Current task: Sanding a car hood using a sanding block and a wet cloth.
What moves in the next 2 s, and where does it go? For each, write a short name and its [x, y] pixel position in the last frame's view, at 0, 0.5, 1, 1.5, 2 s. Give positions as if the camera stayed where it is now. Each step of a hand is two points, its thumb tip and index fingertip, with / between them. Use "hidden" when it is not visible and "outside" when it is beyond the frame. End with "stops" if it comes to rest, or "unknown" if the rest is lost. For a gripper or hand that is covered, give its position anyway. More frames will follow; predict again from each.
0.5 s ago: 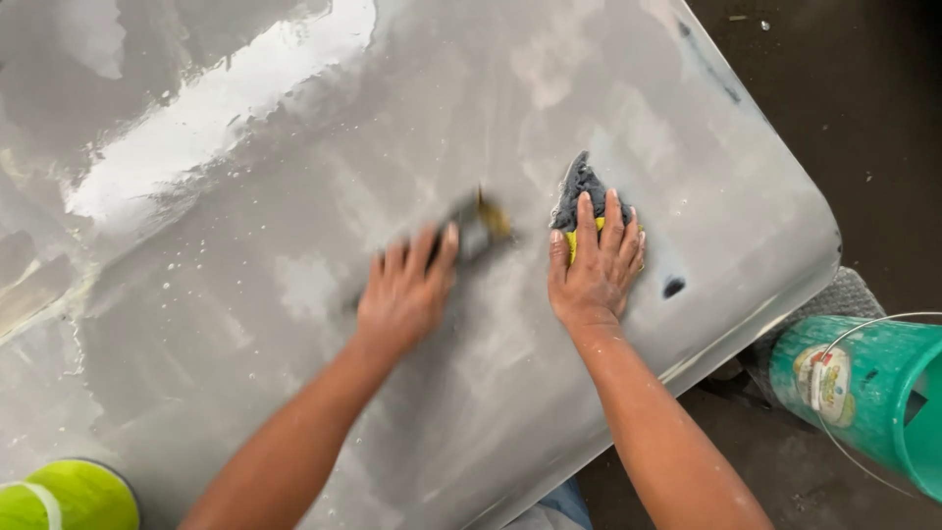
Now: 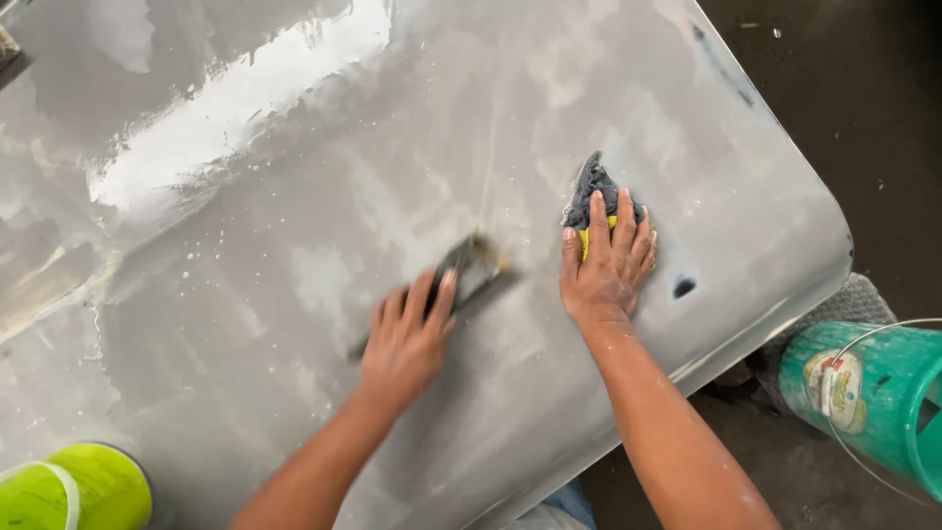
sanding block wrapped in dark sandpaper: [433, 299] [462, 78] [439, 221] [412, 275] [455, 66]
left hand: [449, 323]/[449, 275] [483, 97]/[475, 35] [454, 246]/[455, 193] [425, 301]/[428, 253] [468, 99]/[472, 40]

